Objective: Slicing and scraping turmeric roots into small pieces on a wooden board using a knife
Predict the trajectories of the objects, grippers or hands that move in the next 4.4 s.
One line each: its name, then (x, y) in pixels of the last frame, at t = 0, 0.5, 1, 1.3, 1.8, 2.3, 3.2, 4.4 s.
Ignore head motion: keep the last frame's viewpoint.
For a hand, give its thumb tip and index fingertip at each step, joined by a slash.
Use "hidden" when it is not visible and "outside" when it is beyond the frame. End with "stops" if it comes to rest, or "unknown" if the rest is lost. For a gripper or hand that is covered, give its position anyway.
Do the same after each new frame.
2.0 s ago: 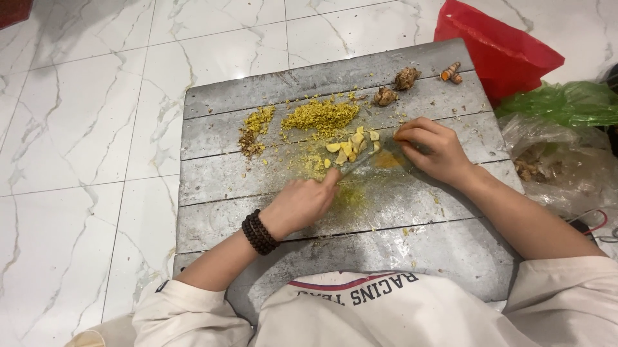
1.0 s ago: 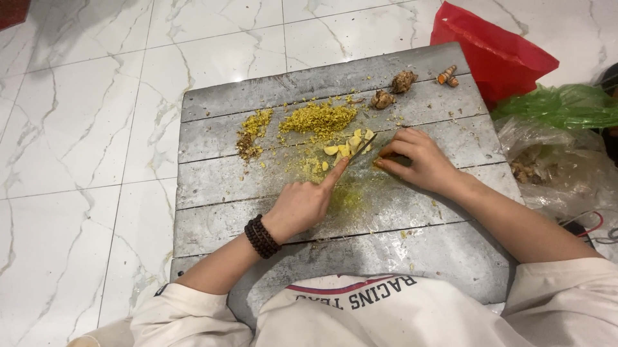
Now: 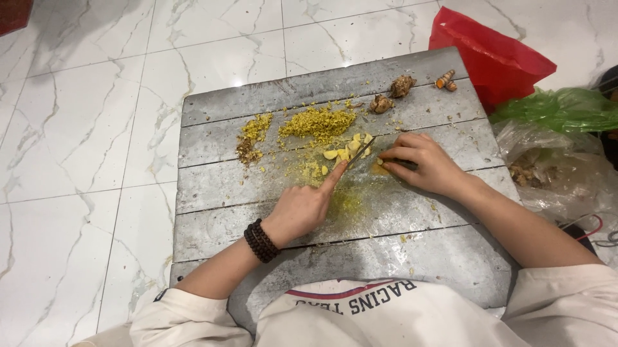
small knife: (357, 154) (356, 153) (356, 154) (358, 155) (366, 166) (375, 166) (363, 155) (375, 159)
left hand: (324, 188)/(341, 162) (322, 188)/(340, 161) (323, 190)/(341, 162) (325, 189)/(343, 163) (333, 207)/(355, 180) (341, 207)/(363, 180) (341, 201)/(358, 166) (339, 200)/(360, 167)

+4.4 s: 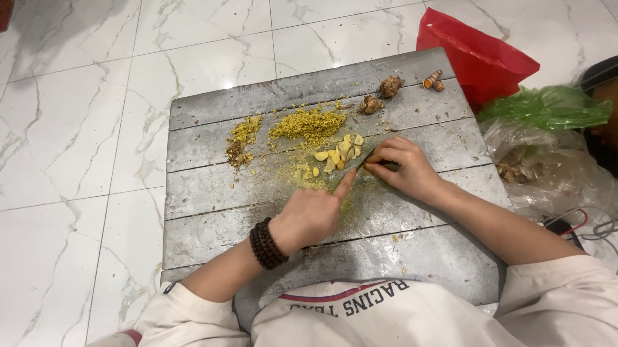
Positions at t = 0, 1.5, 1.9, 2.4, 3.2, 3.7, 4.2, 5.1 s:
small knife: (363, 162) (338, 149) (339, 152) (356, 161) (364, 164) (365, 163) (361, 172) (368, 164)
small turmeric piece: (367, 166) (369, 164) (371, 162) (378, 156) stops
left hand: (328, 203)/(348, 170) (299, 187)/(318, 161) (302, 187)/(319, 162) (320, 199)/(341, 169) (333, 209)/(353, 175) (336, 210)/(357, 176) (334, 222)/(351, 185) (337, 208)/(358, 175)

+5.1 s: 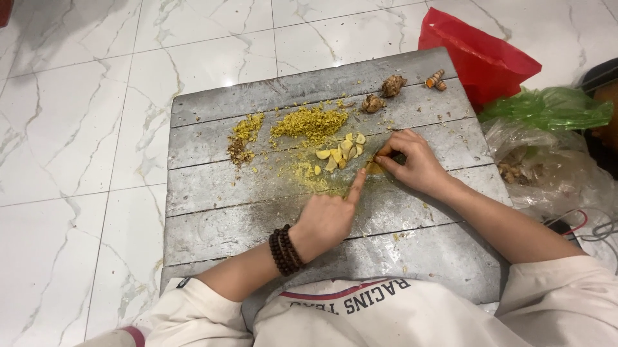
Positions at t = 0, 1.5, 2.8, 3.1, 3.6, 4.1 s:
left hand: (338, 206)/(360, 173) (334, 215)/(349, 182) (343, 200)/(360, 168) (338, 207)/(358, 175) (328, 215)/(353, 183) (334, 202)/(352, 171)

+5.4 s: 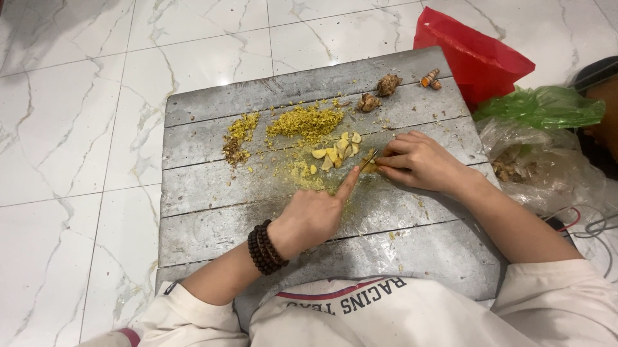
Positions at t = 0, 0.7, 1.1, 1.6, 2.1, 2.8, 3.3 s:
left hand: (330, 203)/(352, 169) (330, 208)/(355, 179) (333, 204)/(356, 177) (329, 207)/(352, 181) (340, 210)/(361, 179) (337, 217)/(357, 186) (339, 211)/(360, 182)

